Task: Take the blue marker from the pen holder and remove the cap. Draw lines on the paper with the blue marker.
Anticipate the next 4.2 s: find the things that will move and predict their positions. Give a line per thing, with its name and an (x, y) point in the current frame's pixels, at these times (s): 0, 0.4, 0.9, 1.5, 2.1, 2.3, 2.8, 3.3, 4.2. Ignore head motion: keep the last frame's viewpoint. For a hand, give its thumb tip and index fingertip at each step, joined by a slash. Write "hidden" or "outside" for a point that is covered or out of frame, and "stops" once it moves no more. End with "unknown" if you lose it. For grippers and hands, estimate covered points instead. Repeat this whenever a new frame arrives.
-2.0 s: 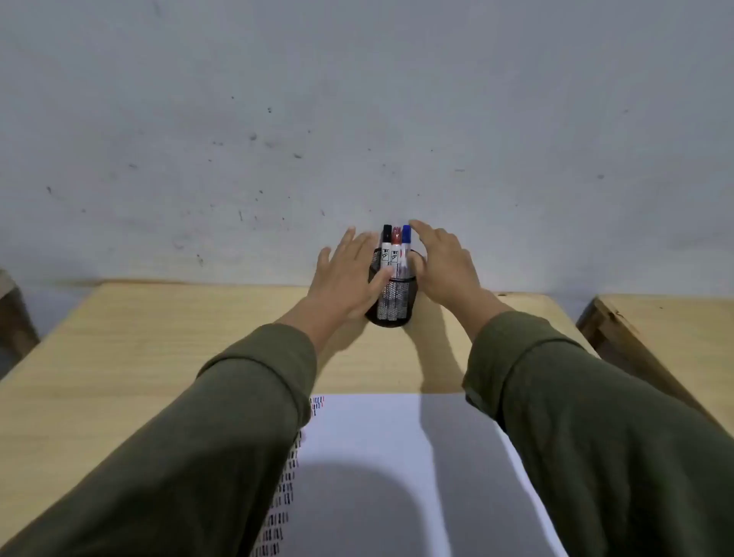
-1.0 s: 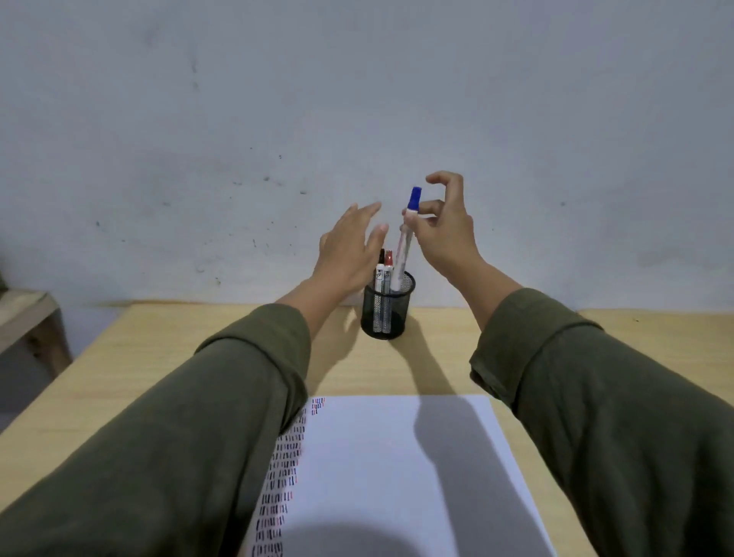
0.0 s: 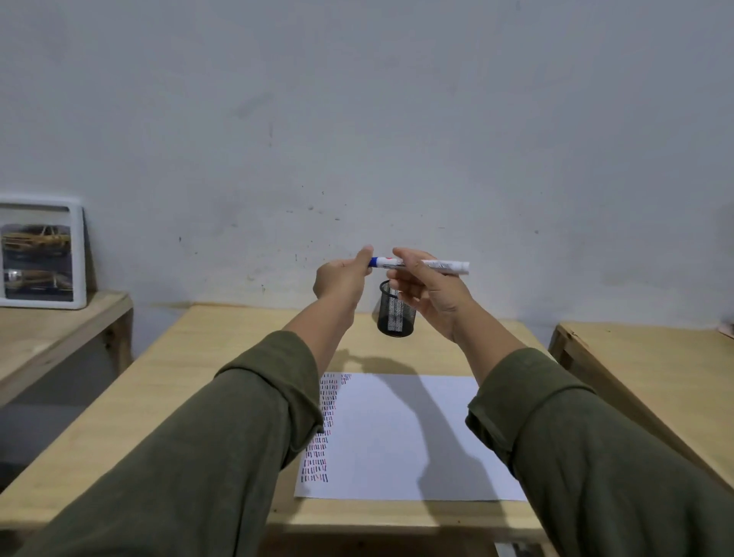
blue marker: (419, 265) (417, 264) (402, 275) (390, 341) (389, 364) (389, 359) (384, 360) (383, 361) (396, 328)
blue marker cap: (373, 262) (373, 252) (354, 269) (292, 367) (299, 387) (299, 387) (299, 387) (299, 387) (317, 337)
left hand: (368, 243)/(372, 266) (367, 250)/(379, 244) (341, 260)/(352, 262) (301, 368)/(300, 371) (326, 400)/(289, 364) (327, 401)/(286, 362) (329, 401)/(284, 360) (330, 400)/(284, 360) (312, 327)/(314, 326)
right hand: (402, 254)/(393, 252) (399, 251)/(390, 251) (377, 268)/(368, 267) (368, 331)/(362, 338) (361, 372)/(359, 363) (365, 362)/(361, 362) (366, 365)/(357, 368) (364, 366)/(357, 369) (373, 325)/(366, 323)

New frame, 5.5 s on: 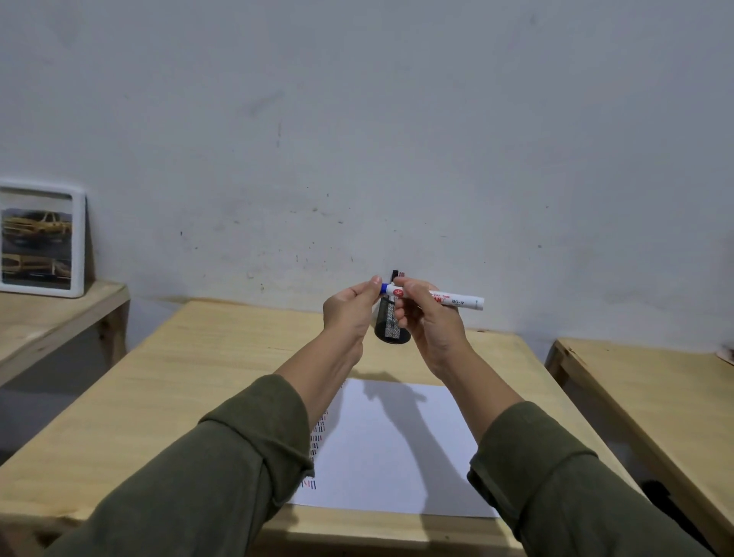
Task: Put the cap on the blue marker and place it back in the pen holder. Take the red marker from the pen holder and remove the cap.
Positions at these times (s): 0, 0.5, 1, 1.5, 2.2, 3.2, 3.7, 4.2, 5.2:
blue marker: (434, 297) (405, 286) (439, 267) (417, 268) (405, 302) stops
red marker: (397, 314) (397, 314) (397, 314) (397, 314) (397, 314) (424, 274) (414, 267) (430, 267) (400, 326)
blue marker cap: (383, 288) (368, 266) (451, 239) (423, 248) (407, 277) stops
red marker cap: (401, 274) (401, 274) (401, 274) (401, 274) (401, 274) (412, 239) (400, 243) (383, 250) (304, 345)
left hand: (381, 279)/(383, 286) (364, 258)/(372, 256) (401, 263)/(395, 259) (398, 290)/(384, 278) (396, 294)/(384, 281) (408, 233)/(412, 230) (375, 241)/(370, 263) (375, 242)/(389, 233) (312, 321)/(314, 330)
right hand: (402, 285)/(393, 284) (431, 257)/(384, 269) (434, 265)/(457, 229) (415, 268)/(423, 239) (407, 287)/(401, 268) (412, 245)/(425, 230) (425, 261)/(417, 255) (415, 249)/(402, 250) (376, 317)/(372, 313)

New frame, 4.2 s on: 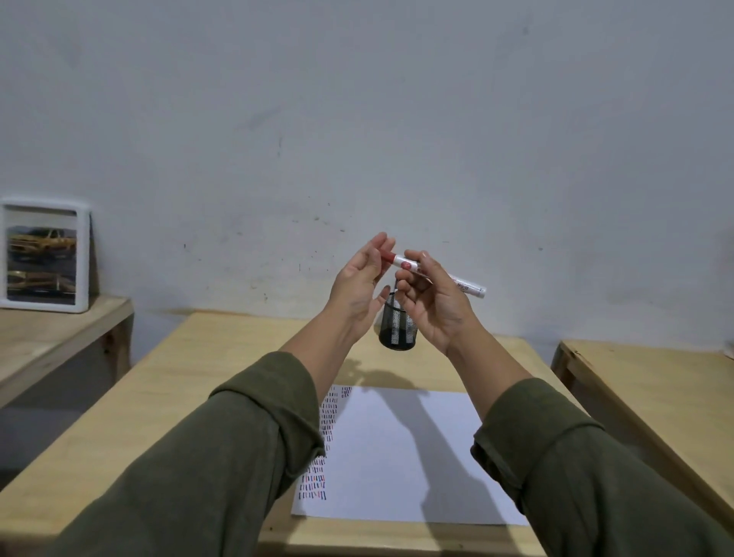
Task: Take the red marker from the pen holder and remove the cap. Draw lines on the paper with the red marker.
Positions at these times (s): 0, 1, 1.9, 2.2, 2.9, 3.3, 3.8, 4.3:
red marker: (434, 272) (410, 329) (403, 370) (395, 362) (390, 366) (392, 366) (403, 345) (412, 326)
red marker cap: (388, 256) (311, 354) (291, 384) (291, 384) (291, 384) (291, 384) (325, 350) (349, 323)
left hand: (378, 249)/(391, 239) (317, 329)/(319, 338) (321, 408)/(290, 377) (322, 407)/(288, 374) (323, 407)/(289, 375) (321, 406)/(290, 376) (326, 358)/(329, 343) (350, 339)/(355, 333)
right hand: (418, 254)/(405, 256) (381, 324)/(377, 319) (368, 381)/(366, 376) (367, 369)/(361, 375) (364, 372)/(361, 380) (364, 372)/(361, 380) (375, 338)/(371, 342) (384, 319)/(380, 321)

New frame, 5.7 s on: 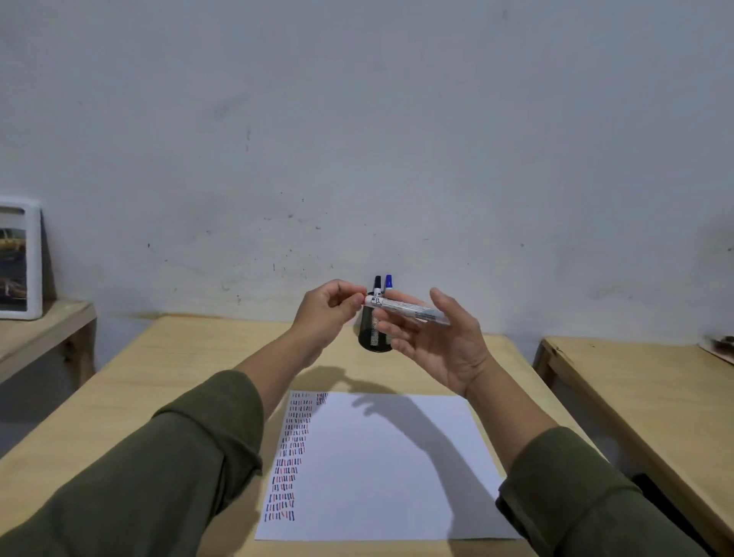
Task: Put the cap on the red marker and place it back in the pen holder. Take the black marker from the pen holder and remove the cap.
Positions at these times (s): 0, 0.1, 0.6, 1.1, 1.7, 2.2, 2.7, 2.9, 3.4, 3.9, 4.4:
red marker: (406, 309) (408, 311) (415, 264) (389, 290) (379, 306) stops
black marker: (376, 310) (376, 310) (376, 310) (376, 310) (374, 301) (375, 265) (379, 246) (405, 265) (393, 302) (352, 340) (373, 371)
red marker cap: hidden hidden (424, 232) (391, 265) (379, 282) stops
black marker cap: (377, 281) (377, 281) (377, 281) (377, 281) (374, 278) (370, 239) (339, 256) (359, 275) (341, 292) (299, 333) hidden
left hand: (360, 297)/(368, 291) (371, 284)/(378, 274) (374, 278)/(369, 274) (377, 284)/(371, 284) (375, 283)/(371, 282) (371, 246)/(372, 245) (353, 251)/(354, 246) (357, 275)/(368, 263) (333, 282)/(338, 277) (279, 321)/(288, 323) (272, 399)/(265, 400)
right hand: (427, 290)/(382, 298) (428, 281)/(387, 291) (400, 266)/(425, 221) (387, 292)/(389, 259) (386, 298)/(388, 271) (376, 273)/(382, 259) (400, 233)/(394, 238) (397, 250)/(385, 263) (379, 284)/(369, 295) (334, 329)/(329, 334) (358, 358)/(350, 359)

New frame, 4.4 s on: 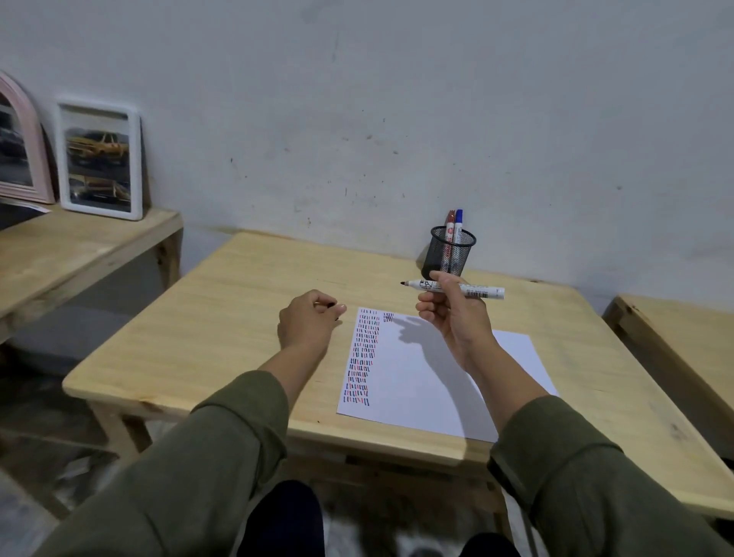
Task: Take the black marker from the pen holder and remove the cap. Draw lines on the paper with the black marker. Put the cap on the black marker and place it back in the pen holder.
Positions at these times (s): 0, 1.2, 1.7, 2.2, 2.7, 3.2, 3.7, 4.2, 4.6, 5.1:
black marker: (453, 288) (433, 306) (433, 307) (454, 291) (475, 269) (488, 247) (494, 241) (479, 211) (480, 192) (443, 225)
black marker cap: hidden (375, 308) (375, 308) (388, 304) (411, 269) (434, 250) (441, 236) (476, 169) (494, 161) (446, 199)
left hand: (347, 307)/(342, 307) (359, 333)/(320, 288) (359, 331)/(322, 289) (369, 301)/(387, 291) (400, 272)/(408, 270) (424, 247)/(434, 250) (428, 236)/(440, 237) (457, 186)/(463, 176) (444, 221)/(431, 212) (440, 233)/(437, 225)
right hand: (436, 277)/(428, 277) (413, 307)/(408, 315) (414, 307)/(409, 316) (431, 288)/(429, 283) (448, 267)/(446, 261) (457, 248)/(451, 245) (463, 233)/(451, 233) (478, 210)/(477, 205) (477, 195)/(507, 148) (442, 229)/(440, 194)

